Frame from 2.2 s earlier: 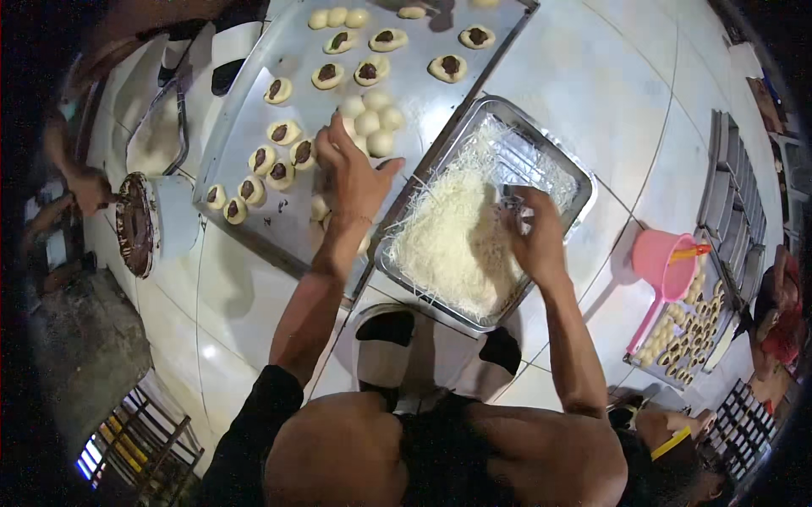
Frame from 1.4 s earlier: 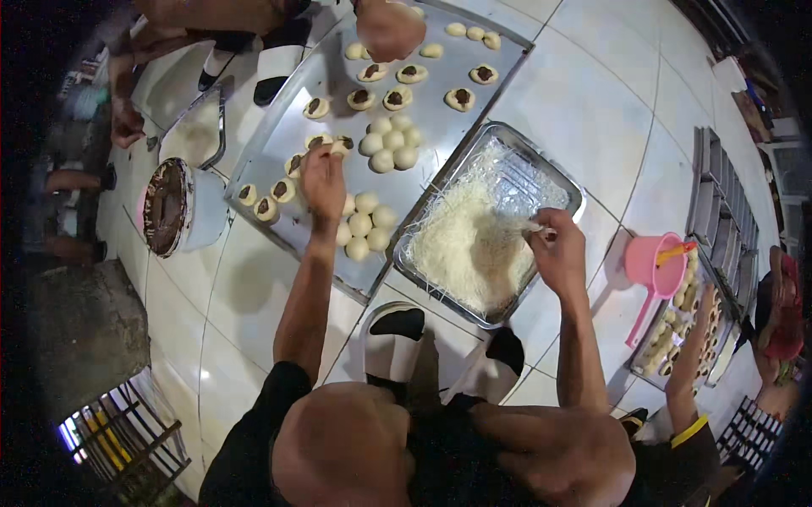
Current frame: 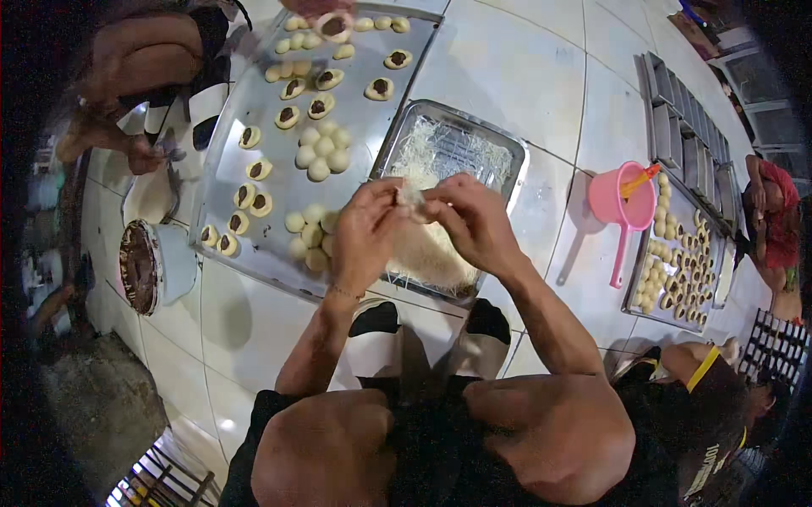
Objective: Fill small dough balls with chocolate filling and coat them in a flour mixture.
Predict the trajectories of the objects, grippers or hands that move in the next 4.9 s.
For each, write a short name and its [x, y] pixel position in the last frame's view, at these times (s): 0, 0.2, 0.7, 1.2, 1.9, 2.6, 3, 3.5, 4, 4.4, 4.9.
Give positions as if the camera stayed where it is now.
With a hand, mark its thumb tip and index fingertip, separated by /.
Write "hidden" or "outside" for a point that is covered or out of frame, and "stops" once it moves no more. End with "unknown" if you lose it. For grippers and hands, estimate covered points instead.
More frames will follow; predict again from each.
chocolate-filled dough piece: [410, 199] [417, 192] [413, 208] [423, 211] [369, 104] stops
chocolate-filled dough piece: [379, 89] [379, 89] [379, 89] [379, 89] [379, 89] [386, 76] [416, 192] [420, 200] [440, 192] [430, 194] [438, 192]
left hand: [393, 213]/[388, 173] [410, 218]/[402, 168] [406, 211]/[397, 172] [410, 208]/[422, 191] [368, 119]/[361, 96] [370, 71]/[375, 60] [383, 174]/[414, 172] [414, 200]/[417, 181] [416, 206]/[434, 170] [413, 199]/[401, 152] [428, 197]/[409, 152]
right hand: [427, 216]/[422, 205] [430, 208]/[427, 199] [431, 211]/[426, 202] [441, 209]/[434, 199] [487, 171]/[485, 147] [484, 211]/[477, 187] [479, 221]/[472, 212] [436, 212]/[434, 202] [443, 208]/[440, 189] [441, 214]/[435, 195] [450, 199]/[451, 188]

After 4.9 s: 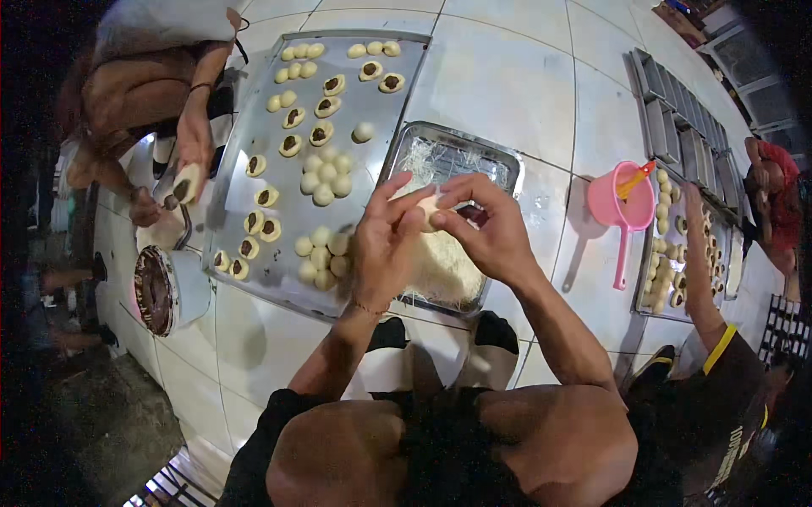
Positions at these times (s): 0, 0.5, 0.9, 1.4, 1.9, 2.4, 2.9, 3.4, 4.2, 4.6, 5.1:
chocolate-filled dough piece: [429, 212] [423, 216] [409, 215] [363, 131] stops
chocolate-filled dough piece: [321, 132] [321, 132] [321, 132] [322, 131] [322, 130] [407, 208] [415, 209] [419, 207] [418, 212] [413, 218] [363, 159]
left hand: [419, 217]/[399, 175] [418, 217]/[426, 195] [403, 189]/[424, 196] [366, 121]/[357, 100] [314, 131]/[313, 125] [389, 197]/[405, 193] [407, 214]/[407, 188] [413, 213]/[410, 167] [403, 214]/[397, 174] [399, 213]/[412, 191] [368, 161]/[371, 150]
right hand: [439, 217]/[440, 206] [436, 216]/[431, 202] [429, 210]/[416, 198] [453, 221]/[450, 210] [461, 251]/[460, 239] [465, 221]/[460, 212] [443, 225]/[439, 200] [431, 223]/[427, 214] [432, 224]/[429, 211] [427, 222]/[424, 211] [427, 204]/[418, 190]

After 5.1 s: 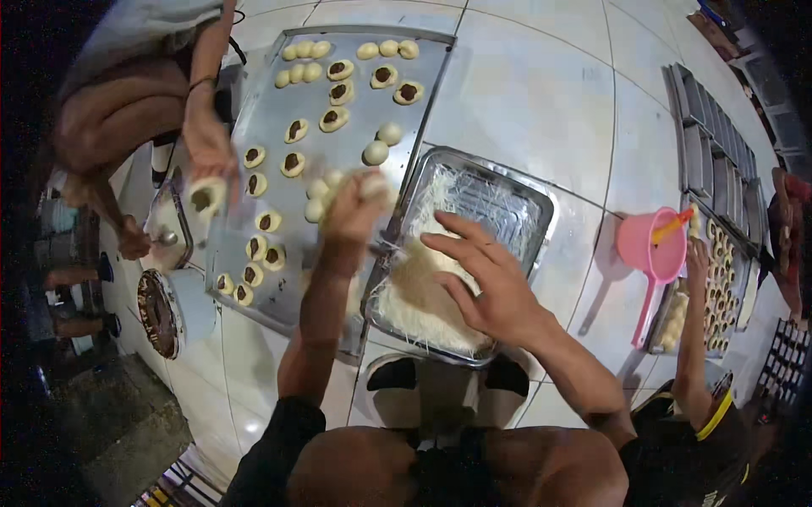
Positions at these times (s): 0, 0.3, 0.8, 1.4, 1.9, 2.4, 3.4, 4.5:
chocolate-filled dough piece: [372, 189] [363, 134] stops
chocolate-filled dough piece: [334, 118] [334, 118] [330, 114] [429, 246] [438, 256] [444, 261] [442, 274] [351, 151]
left hand: [378, 192]/[381, 176] [369, 138]/[362, 122] [319, 116]/[317, 110] [403, 241]/[419, 233] [425, 259]/[422, 221] [428, 267]/[426, 216] [419, 280]/[422, 244] [325, 132]/[316, 108]
right hand: [446, 268]/[436, 253] [475, 243]/[469, 219] [469, 286]/[471, 275] [473, 260]/[469, 239] [462, 272]/[459, 252] [460, 264]/[457, 248] [468, 279]/[459, 271] [459, 254]/[458, 240]

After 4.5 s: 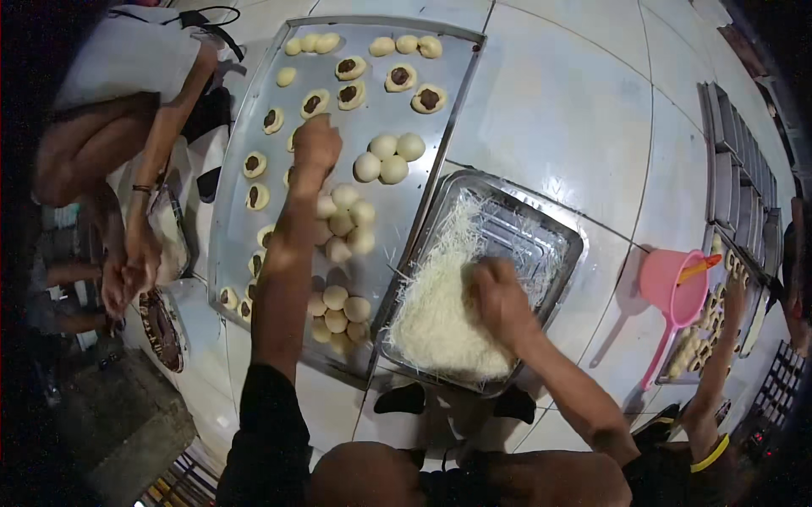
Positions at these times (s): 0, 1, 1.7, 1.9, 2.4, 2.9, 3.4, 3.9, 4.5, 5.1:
chocolate-filled dough piece: [350, 94] [453, 304] [471, 341] [458, 338] [463, 368] [471, 380] [438, 301] [363, 147] [371, 147] [359, 149]
chocolate-filled dough piece: hidden hidden [339, 137] [339, 137] [339, 137] [339, 137] [339, 137] [339, 137] [339, 137] [310, 109]
left hand: [339, 137]/[330, 110] [439, 293]/[453, 273] [458, 326]/[474, 290] [442, 326]/[435, 273] [446, 345]/[432, 286] [441, 351]/[459, 320] [424, 274]/[440, 257] [361, 147]/[352, 133] [369, 160]/[367, 145] [304, 123]/[304, 109]
right hand: [479, 284]/[479, 269] [475, 308]/[473, 284] [475, 336]/[473, 326] [474, 340]/[474, 335] [481, 361]/[476, 352] [493, 359]/[493, 345] [466, 321]/[462, 309] [509, 277]/[503, 264] [503, 246]/[498, 233] [500, 297]/[496, 283]

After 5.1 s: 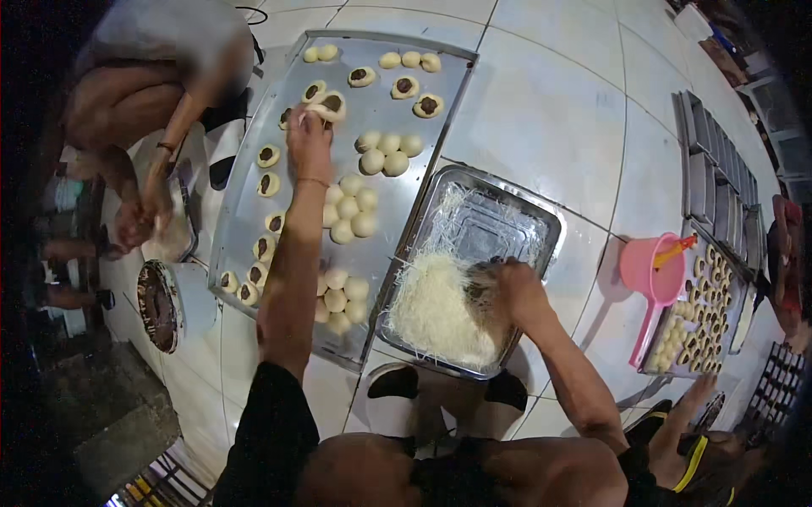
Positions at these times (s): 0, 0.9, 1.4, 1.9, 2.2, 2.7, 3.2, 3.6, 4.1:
chocolate-filled dough piece: [330, 105] [464, 279] [467, 293] [462, 319] [471, 322] [472, 295] [417, 137] [412, 123] [397, 132]
left hand: [324, 116]/[325, 105] [455, 280]/[457, 253] [438, 284]/[436, 234] [443, 294]/[435, 246] [449, 302]/[447, 255] [446, 278]/[472, 277] [408, 128]/[413, 110] [362, 136]/[362, 122] [382, 154]/[377, 137]
right hand: [492, 285]/[488, 272] [484, 299]/[476, 282] [481, 307]/[478, 295] [486, 311]/[479, 297] [486, 314]/[480, 301] [486, 300]/[476, 288] [486, 256]/[478, 239] [445, 139]/[443, 123] [402, 150]/[405, 131]

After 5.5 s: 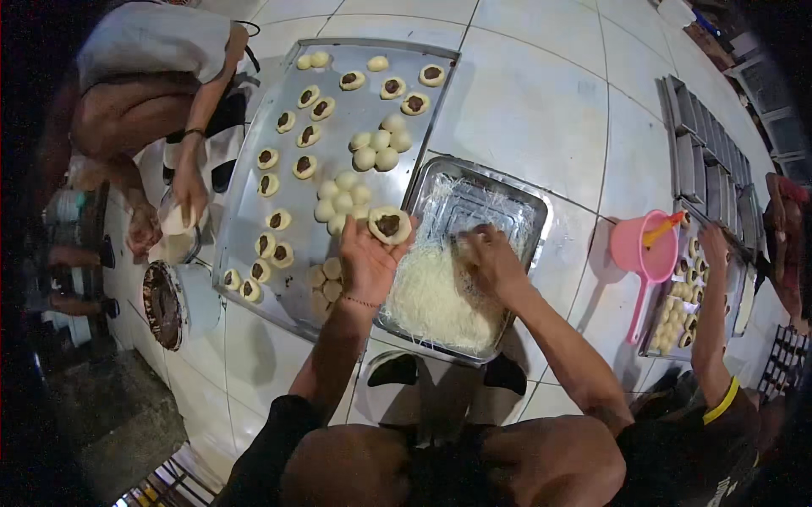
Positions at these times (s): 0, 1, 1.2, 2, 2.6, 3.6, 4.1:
chocolate-filled dough piece: [388, 226] [439, 257] [443, 267] [436, 271] [441, 265] [346, 114] [381, 122]
chocolate-filled dough piece: hidden hidden [358, 128] [358, 128] [358, 128] [388, 72] [450, 154]
left hand: [349, 213]/[385, 209] [431, 266]/[436, 235] [433, 275]/[445, 242] [434, 276]/[422, 227] [428, 259]/[442, 243] [352, 115]/[344, 100] [372, 137]/[400, 141]
right hand: [479, 254]/[476, 247] [473, 270]/[471, 253] [457, 271]/[452, 254] [462, 279]/[454, 269] [459, 260]/[453, 246] [400, 82]/[402, 80] [476, 182]/[468, 161]

